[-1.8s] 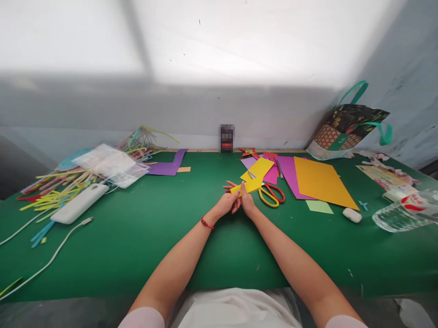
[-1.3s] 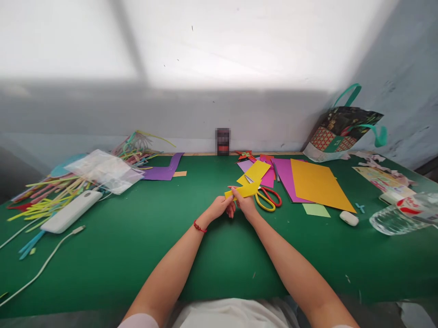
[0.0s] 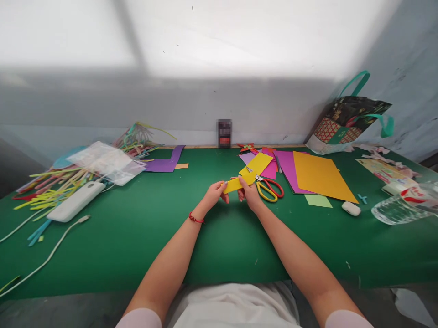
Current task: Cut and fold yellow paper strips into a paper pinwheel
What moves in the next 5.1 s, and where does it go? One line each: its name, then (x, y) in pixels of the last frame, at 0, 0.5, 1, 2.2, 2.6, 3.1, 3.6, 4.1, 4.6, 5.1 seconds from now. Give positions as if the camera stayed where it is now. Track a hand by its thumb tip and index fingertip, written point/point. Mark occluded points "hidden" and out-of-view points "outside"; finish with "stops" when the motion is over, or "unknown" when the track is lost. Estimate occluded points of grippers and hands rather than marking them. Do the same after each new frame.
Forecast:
folded yellow paper strip with slanted ends: (238, 183) (234, 178) (235, 177) (234, 179) (225, 180) (227, 179) (226, 179) (233, 183) (244, 184) (237, 188)
left hand: (231, 182)/(228, 189) (226, 178)/(225, 187) (226, 178)/(227, 186) (228, 189)/(229, 177) (224, 184)/(223, 177) (222, 179)/(222, 174) (221, 178)/(224, 176) (229, 183)/(229, 178) (224, 176)/(228, 188) (237, 191)/(238, 195)
right hand: (239, 176)/(231, 181) (243, 174)/(241, 175) (238, 179)/(235, 180) (235, 180)/(233, 188) (233, 184)/(231, 194) (235, 179)/(234, 183) (240, 174)/(239, 183) (236, 179)/(235, 179) (241, 175)/(239, 185) (232, 184)/(231, 189)

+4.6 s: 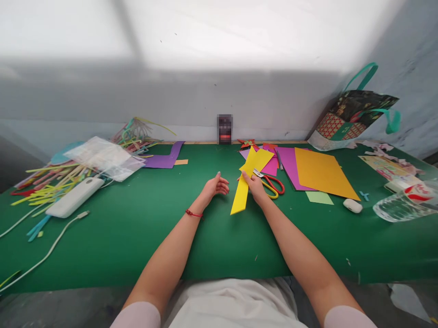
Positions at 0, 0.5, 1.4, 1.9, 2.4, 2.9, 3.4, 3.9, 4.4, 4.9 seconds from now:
folded yellow paper strip with slanted ends: (244, 180) (237, 185) (236, 189) (236, 182) (234, 179) (230, 171) (232, 171) (229, 180) (228, 178) (232, 181)
left hand: (223, 172)/(228, 185) (236, 187)/(238, 191) (234, 189)/(234, 193) (237, 190)/(237, 184) (237, 193)/(238, 197) (235, 182)/(230, 196) (231, 177)/(232, 195) (232, 185)/(228, 194) (222, 174)/(224, 173) (224, 176)/(226, 174)
right hand: (241, 171)/(239, 181) (231, 180)/(231, 185) (233, 177)/(237, 189) (235, 181)/(237, 178) (236, 189)/(239, 184) (231, 183)/(232, 190) (233, 180)/(234, 188) (226, 188)/(226, 179) (234, 176)/(233, 174) (237, 176)/(238, 176)

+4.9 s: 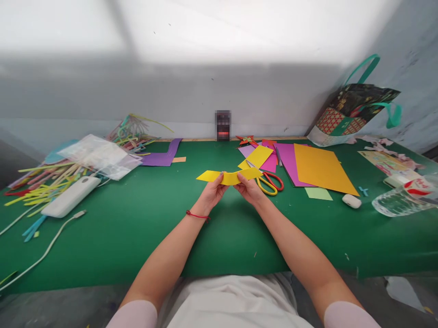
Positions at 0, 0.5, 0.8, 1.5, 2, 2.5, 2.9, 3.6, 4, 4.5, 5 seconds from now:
folded yellow paper strip with slanted ends: (230, 178) (229, 178) (228, 178) (235, 178) (239, 186) (239, 188) stops
left hand: (222, 173)/(225, 171) (222, 177)/(225, 170) (225, 174)/(227, 176) (236, 183)/(235, 189) (240, 186)/(240, 190) (243, 190)/(245, 194) stops
right hand: (236, 173)/(236, 173) (232, 174)/(233, 173) (233, 172)/(236, 174) (237, 174)/(242, 183) (234, 182)/(241, 187) (234, 180)/(241, 187) (234, 180)/(241, 190) (234, 182)/(236, 186) stops

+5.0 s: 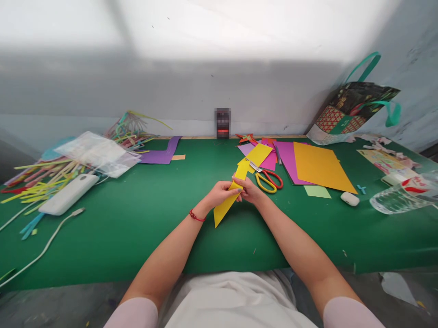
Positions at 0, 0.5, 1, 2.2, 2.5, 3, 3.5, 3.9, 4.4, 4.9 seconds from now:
left hand: (243, 190)/(242, 195) (244, 189)/(248, 197) (246, 193)/(246, 198) (246, 190)/(244, 198) (245, 189)/(243, 197) (240, 181)/(244, 193) (239, 184)/(238, 194) (241, 189)/(236, 197) (243, 188)/(243, 192) (243, 190)/(229, 196)

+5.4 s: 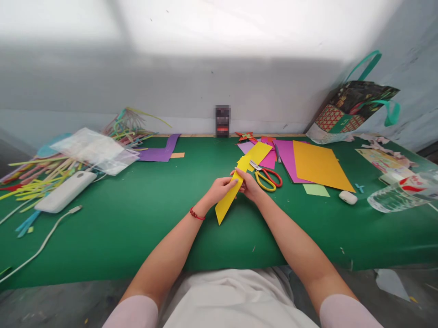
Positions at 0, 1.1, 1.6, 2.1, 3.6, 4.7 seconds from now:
folded yellow paper strip with slanted ends: (236, 184) (228, 178) (227, 176) (230, 174) (231, 172) (233, 172)
left hand: (240, 181)/(240, 188) (221, 167)/(228, 172) (224, 171)/(224, 166) (229, 173)/(227, 168) (230, 171)/(228, 166) (233, 174)/(230, 170)
right hand: (234, 169)/(232, 176) (231, 182)/(230, 179) (230, 183)/(226, 179) (230, 179)/(232, 177) (235, 167)/(236, 166) (235, 168)/(240, 166)

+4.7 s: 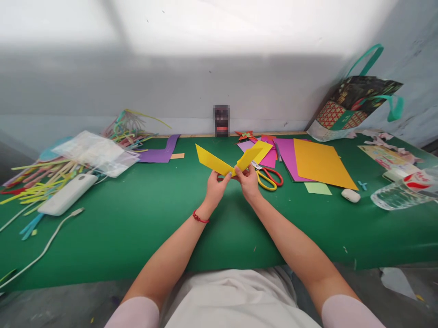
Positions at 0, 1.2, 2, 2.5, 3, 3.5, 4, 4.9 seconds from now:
left hand: (233, 174)/(230, 170) (235, 177)/(231, 191) (230, 180)/(229, 190) (232, 180)/(233, 190) (234, 181)/(233, 188) (235, 180)/(232, 190) (236, 178)/(232, 188) (234, 177)/(229, 187)
right hand: (235, 167)/(240, 166) (233, 169)/(236, 169) (234, 171)/(231, 171) (236, 169)/(234, 167) (233, 171)/(232, 177) (232, 173)/(234, 176) (231, 170)/(236, 177) (230, 172)/(242, 188)

